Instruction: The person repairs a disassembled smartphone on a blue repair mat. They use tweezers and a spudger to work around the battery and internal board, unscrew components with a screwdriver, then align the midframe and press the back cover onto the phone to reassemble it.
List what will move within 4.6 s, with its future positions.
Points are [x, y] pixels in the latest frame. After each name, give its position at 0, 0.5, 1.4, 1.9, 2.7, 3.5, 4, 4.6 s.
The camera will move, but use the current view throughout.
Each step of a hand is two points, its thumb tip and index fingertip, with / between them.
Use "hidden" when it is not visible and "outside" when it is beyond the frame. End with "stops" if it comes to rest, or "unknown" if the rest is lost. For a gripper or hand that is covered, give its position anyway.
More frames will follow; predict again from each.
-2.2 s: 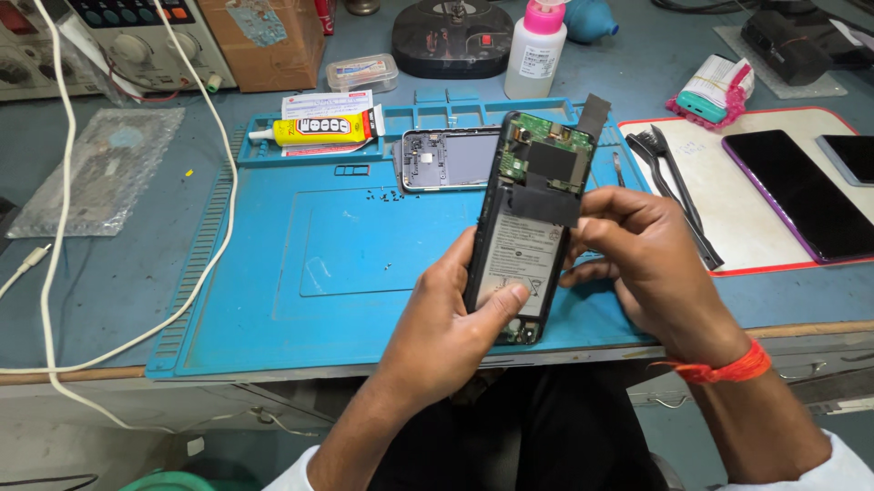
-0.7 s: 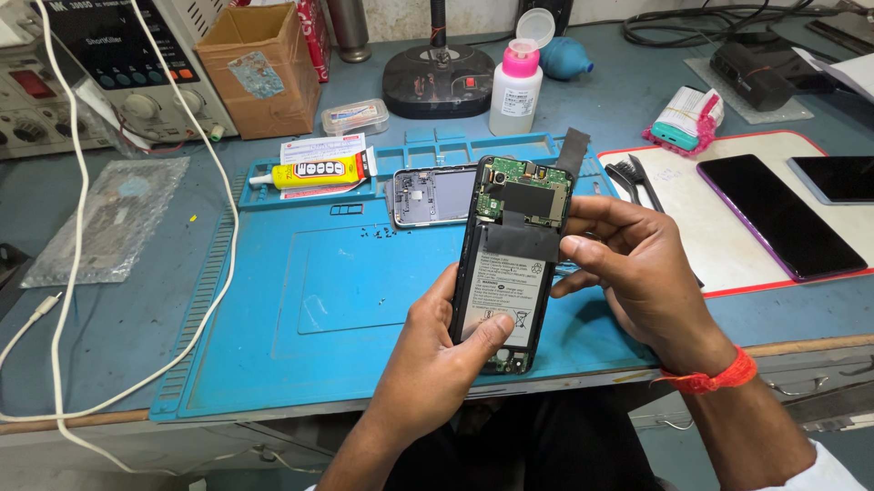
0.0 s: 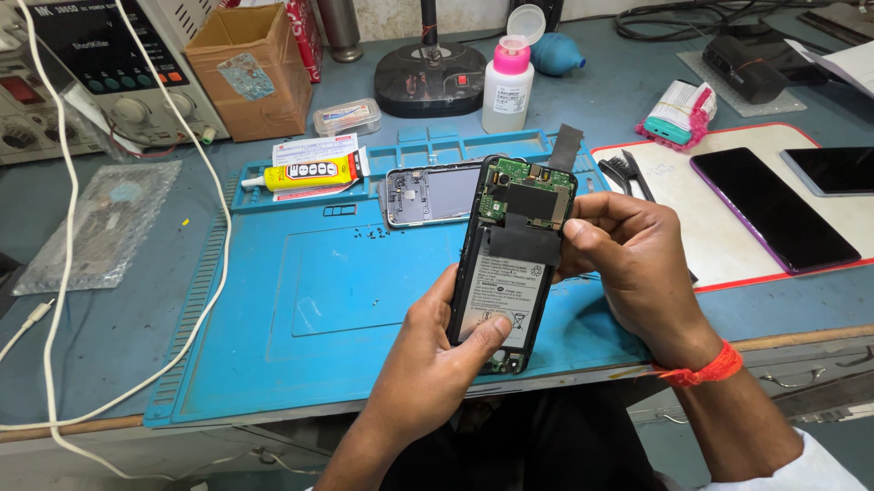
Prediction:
opened smartphone with exposed battery and board: [508, 265] [493, 261] [493, 260] [446, 242] [465, 219] [497, 307] stops
black precision screwdriver: hidden hidden hidden [598, 250] [598, 250] [598, 250] [598, 250] [598, 204]
left hand: [511, 318]/[511, 274] [502, 309]/[497, 260] [502, 309]/[496, 263] [474, 285]/[463, 246] [508, 262]/[498, 223] [411, 293]/[399, 283] [396, 283]/[392, 280] [404, 277]/[395, 251]
right hand: [572, 222]/[553, 217] [546, 256]/[524, 212] [540, 272]/[519, 216] [569, 245]/[577, 221] [511, 304]/[520, 204] [565, 350]/[552, 251] [582, 319]/[564, 256] [610, 194]/[604, 134]

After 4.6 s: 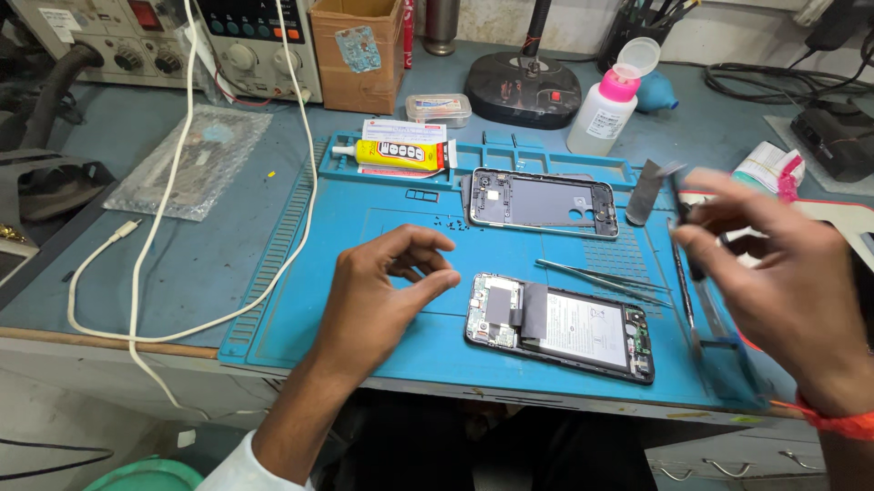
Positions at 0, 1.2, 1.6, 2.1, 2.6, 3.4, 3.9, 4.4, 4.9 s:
black precision screwdriver: [687, 245] [554, 226] [555, 233] [601, 231] [625, 230] [612, 251] [565, 272] [542, 274] [539, 275]
left hand: [455, 275]/[451, 247] [475, 295]/[476, 238] [481, 303]/[478, 249] [459, 288]/[477, 253] [448, 318]/[490, 299] [442, 332]/[501, 322] [447, 323]/[501, 320] stops
right hand: [676, 239]/[684, 178] [567, 247]/[589, 137] [562, 251]/[591, 148] [607, 235]/[658, 143] [632, 236]/[685, 148] [612, 247]/[661, 149] [578, 285]/[590, 189] [557, 282]/[548, 192] [539, 284]/[543, 202]

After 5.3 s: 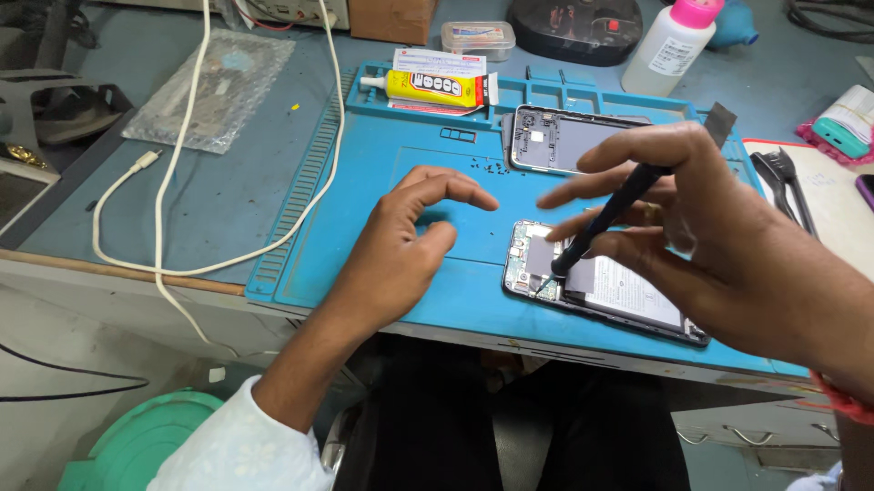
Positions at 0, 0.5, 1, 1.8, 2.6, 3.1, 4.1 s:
black precision screwdriver: [602, 221] [606, 214] [604, 217] [745, 194] [736, 207] [707, 251] [605, 227]
left hand: [438, 236]/[484, 213] [469, 228]/[475, 189] [490, 238]/[484, 227] [494, 249]/[491, 240] [485, 255]/[480, 249] [490, 250]/[496, 226] [508, 255]/[514, 221]
right hand: [587, 245]/[594, 158] [593, 239]/[614, 164] [587, 250]/[614, 170] [748, 180]/[827, 137] [740, 194]/[813, 153] [691, 250]/[801, 179] [591, 254]/[611, 170]

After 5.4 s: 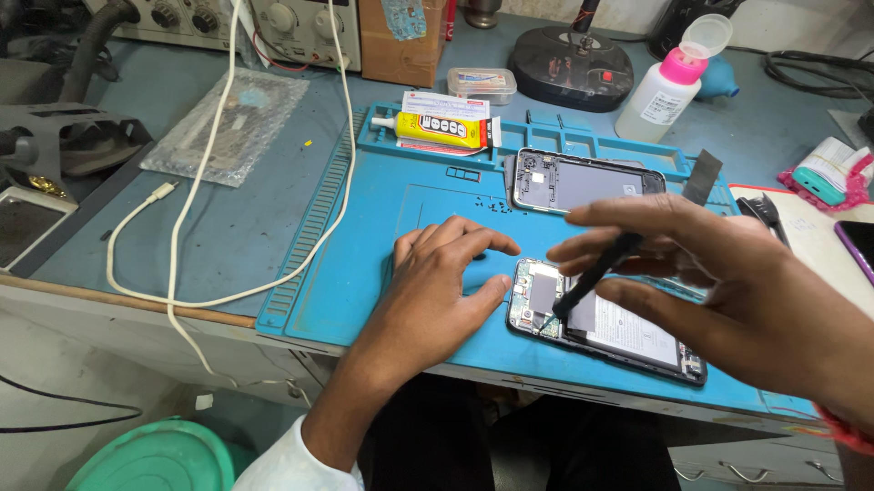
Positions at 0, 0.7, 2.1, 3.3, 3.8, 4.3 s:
black precision screwdriver: [591, 274] [604, 268] [605, 263] [635, 239] [646, 244] [646, 244]
right hand: [605, 300]/[577, 215] [598, 287]/[601, 203] [591, 286]/[614, 212] [636, 229]/[658, 154] [629, 226]/[631, 162] [653, 193]/[651, 152]

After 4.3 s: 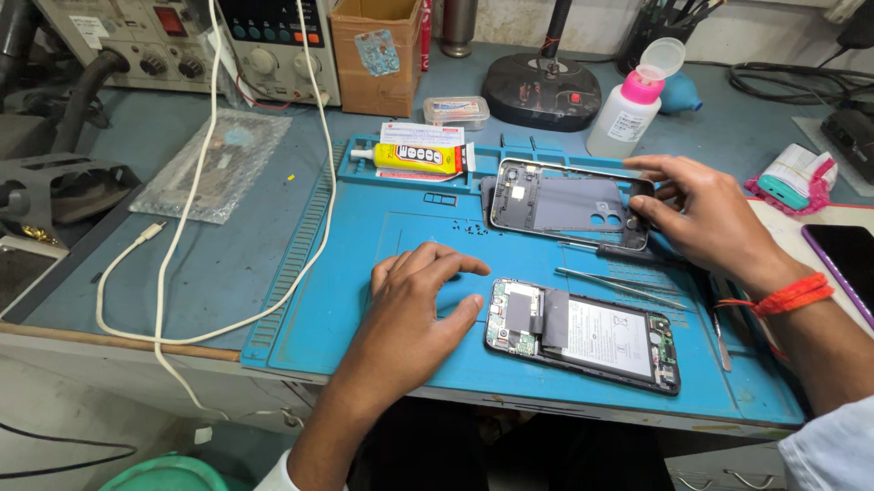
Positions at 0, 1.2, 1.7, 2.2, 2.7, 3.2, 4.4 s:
black precision screwdriver: [631, 255] [645, 209] [592, 210] [591, 219] [582, 234] [594, 242] [590, 238]
silver-edged phone midframe: [571, 205] [548, 187] stops
left hand: [478, 305]/[483, 274] [505, 275]/[501, 265] [494, 288]/[487, 228] [504, 294]/[498, 238] [505, 312]/[502, 262] [494, 309]/[493, 296] [503, 328]/[510, 324]
right hand: [633, 204]/[628, 165] [669, 203]/[662, 191] [609, 208]/[620, 166] [606, 223]/[613, 174] [584, 248]/[585, 188] [600, 250]/[609, 188] [596, 245]/[599, 188]

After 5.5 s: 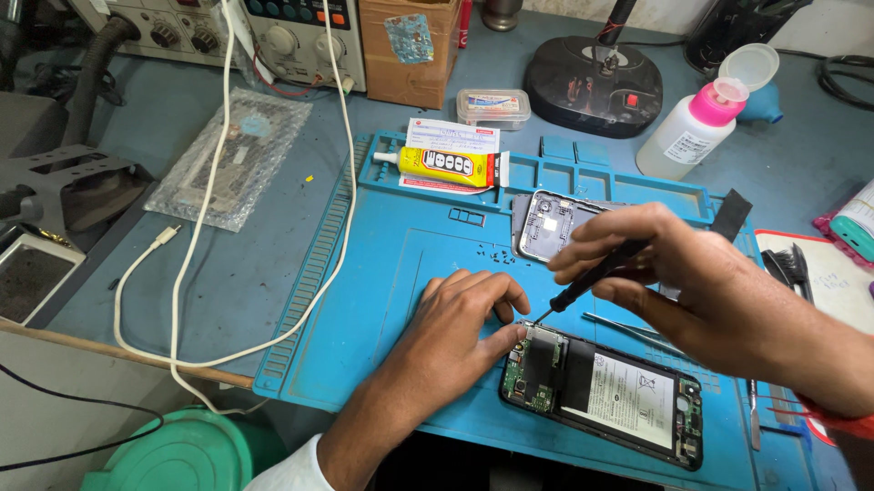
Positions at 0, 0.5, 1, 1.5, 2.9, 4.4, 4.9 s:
black precision screwdriver: [591, 277] [574, 271] [569, 283] [571, 269] [570, 273] [752, 364] [749, 370]
left hand: [524, 337]/[520, 317] [525, 331]/[511, 306] [522, 331]/[509, 306] [520, 324]/[510, 298] [516, 320]/[521, 306] [496, 358]/[514, 293] [497, 362]/[516, 288]
right hand: [601, 295]/[582, 236] [572, 291]/[576, 251] [564, 305]/[561, 268] [555, 278]/[578, 242] [569, 286]/[584, 233] [749, 354]/[819, 336] [745, 366]/[759, 354]

